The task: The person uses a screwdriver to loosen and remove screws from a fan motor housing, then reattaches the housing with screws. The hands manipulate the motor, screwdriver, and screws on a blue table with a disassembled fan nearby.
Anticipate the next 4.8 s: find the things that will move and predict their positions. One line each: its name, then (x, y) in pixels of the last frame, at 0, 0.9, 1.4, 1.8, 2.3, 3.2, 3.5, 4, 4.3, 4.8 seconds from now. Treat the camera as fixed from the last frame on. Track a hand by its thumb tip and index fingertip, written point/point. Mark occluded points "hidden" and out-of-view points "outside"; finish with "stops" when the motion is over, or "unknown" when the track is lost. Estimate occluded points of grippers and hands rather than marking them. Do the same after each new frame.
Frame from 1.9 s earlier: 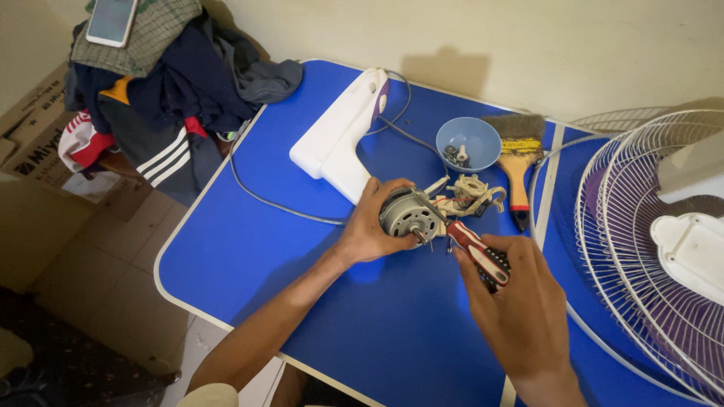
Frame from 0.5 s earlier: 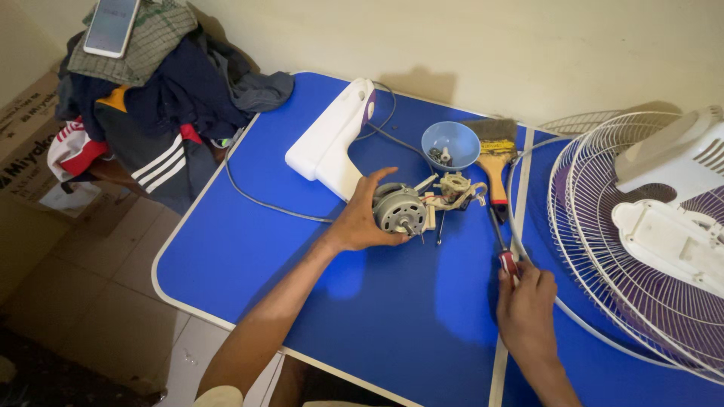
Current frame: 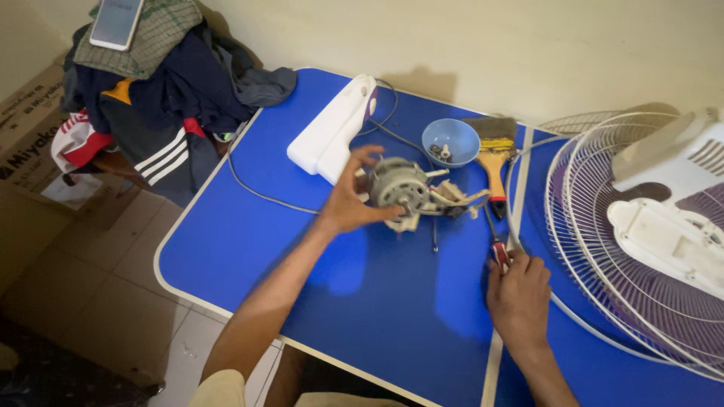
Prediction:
grey metal fan motor: (399, 191) (350, 154) (407, 182) (427, 211) (428, 214) (423, 201) stops
left hand: (398, 214)/(380, 151) (356, 174)/(367, 87) (421, 199)/(446, 127) (435, 226)/(471, 172) (433, 231)/(458, 178) (424, 153)/(422, 151) (424, 138)/(422, 135) (419, 152)/(424, 144) (426, 139)/(426, 136) (422, 139)/(424, 137)
right hand: (492, 265)/(511, 256) (415, 212)/(411, 209) (392, 248)/(390, 238) (437, 239)/(462, 185) (433, 235)/(451, 184) (456, 201)/(454, 175) (457, 143)/(459, 137) (447, 149)/(439, 141) stops

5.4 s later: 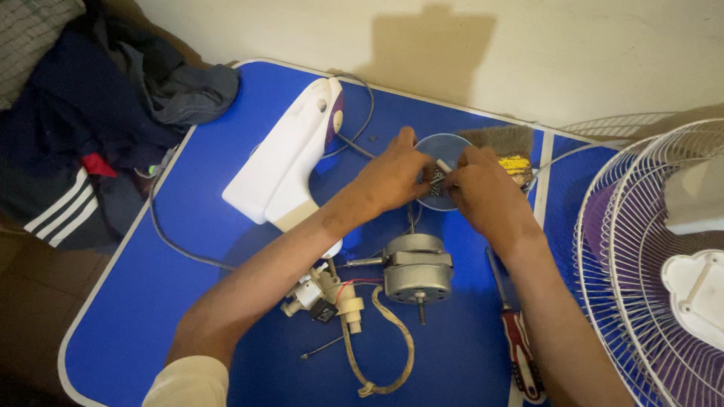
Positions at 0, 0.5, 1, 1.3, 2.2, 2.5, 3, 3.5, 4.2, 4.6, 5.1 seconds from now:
left hand: (425, 190)/(426, 181) (420, 178)/(418, 179) (418, 176)/(419, 173) (418, 178)/(431, 177) (428, 167)/(433, 154) (427, 169)/(428, 154) (438, 168)/(431, 153) (434, 210)/(437, 193) (438, 235)/(443, 216) stops
right hand: (453, 191)/(442, 186) (439, 199)/(437, 191) (442, 190)/(446, 183) (457, 171)/(463, 164) (465, 167)/(466, 159) (459, 162)/(461, 155) (486, 165)/(486, 154) (480, 244)/(485, 226) (452, 275)/(452, 262) (449, 276)/(449, 267) (447, 268)/(449, 258)

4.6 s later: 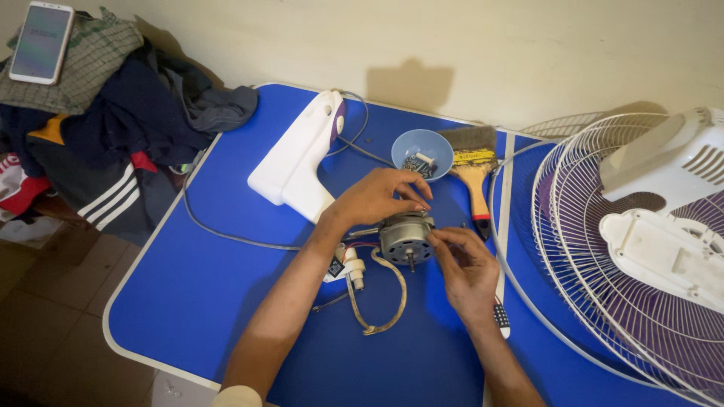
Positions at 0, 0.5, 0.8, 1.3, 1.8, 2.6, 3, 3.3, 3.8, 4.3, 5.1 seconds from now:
right hand: (434, 242)/(434, 234) (432, 237)/(433, 229) (429, 238)/(430, 231) (429, 237)/(429, 231) (430, 237)/(429, 233) (431, 236)/(429, 224) (430, 235)/(436, 233) (430, 235)/(436, 234) (429, 235)/(431, 236) (429, 228)/(435, 224) (431, 227)/(431, 221)

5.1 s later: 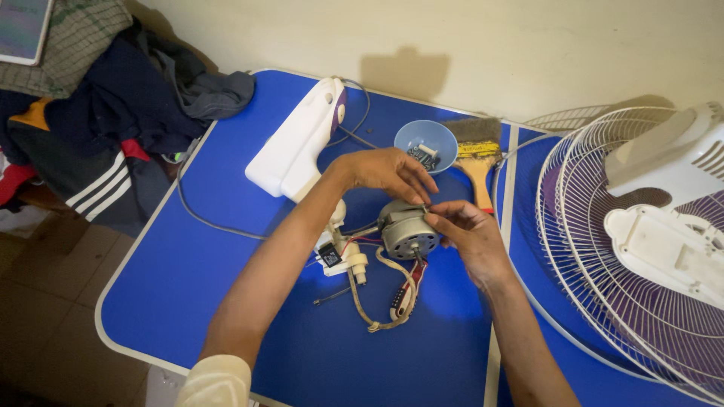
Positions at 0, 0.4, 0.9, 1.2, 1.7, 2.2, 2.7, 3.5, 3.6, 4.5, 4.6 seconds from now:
screwdriver with stars-and-stripes handle: (419, 269) (419, 269) (419, 269) (419, 269) (419, 269) (419, 269) (419, 269) (419, 269) (419, 269) (463, 278) (475, 273)
right hand: (431, 219)/(431, 213) (428, 220)/(429, 216) (428, 222)/(430, 219) (428, 220)/(433, 206) (431, 221)/(431, 216) (430, 218)/(430, 209) (427, 218)/(427, 205) (438, 222)/(443, 215) (446, 230)/(446, 228) (457, 298)/(472, 276) (477, 300)/(484, 274)

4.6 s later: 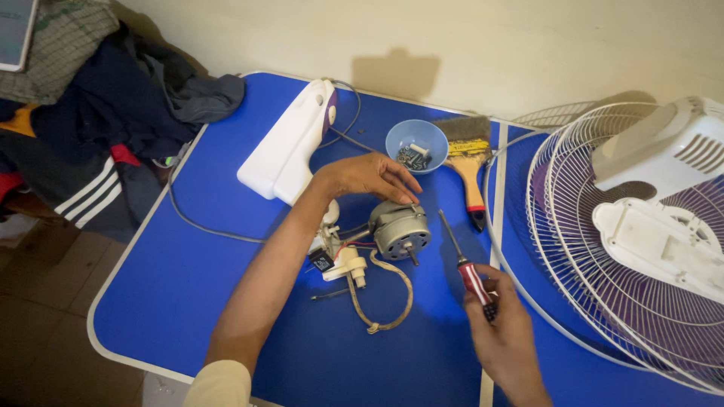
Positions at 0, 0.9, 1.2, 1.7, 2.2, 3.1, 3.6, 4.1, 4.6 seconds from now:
screwdriver with stars-and-stripes handle: (467, 270) (456, 276) (456, 271) (454, 275) (452, 275) (453, 272) (450, 273) (465, 247) (463, 251)
left hand: (406, 203)/(419, 194) (406, 205)/(415, 197) (405, 205)/(414, 196) (405, 207)/(413, 198) (405, 206)/(415, 198) (404, 205)/(415, 197) (404, 205)/(414, 197) (397, 197)/(403, 186) (397, 198)/(405, 186)
right hand: (470, 296)/(476, 271) (458, 294)/(460, 281) (464, 291)/(474, 266) (458, 301)/(483, 276) (462, 297)/(479, 278) (460, 296)/(489, 277) (451, 294)/(487, 279) (476, 269)/(508, 247) (481, 277)/(503, 260)

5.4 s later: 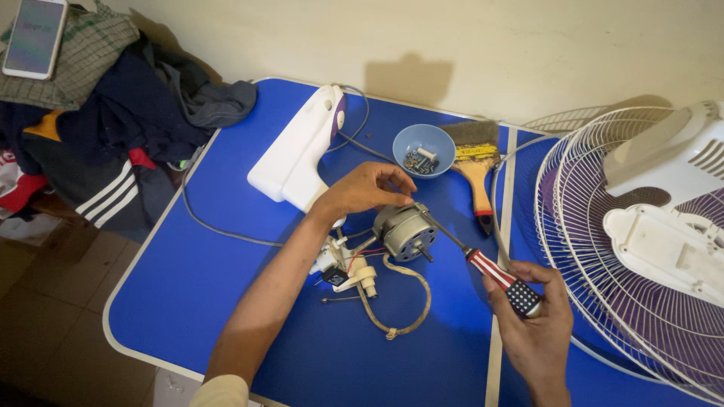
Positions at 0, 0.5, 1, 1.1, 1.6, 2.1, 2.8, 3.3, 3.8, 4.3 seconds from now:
right hand: (491, 284)/(513, 267) (490, 284)/(512, 269) (489, 283)/(507, 272) (488, 283)/(507, 272) (488, 283)/(506, 272) (494, 287)/(533, 259) (496, 291)/(558, 280) (502, 290)/(550, 268) (494, 297)/(552, 278) (499, 290)/(540, 270)

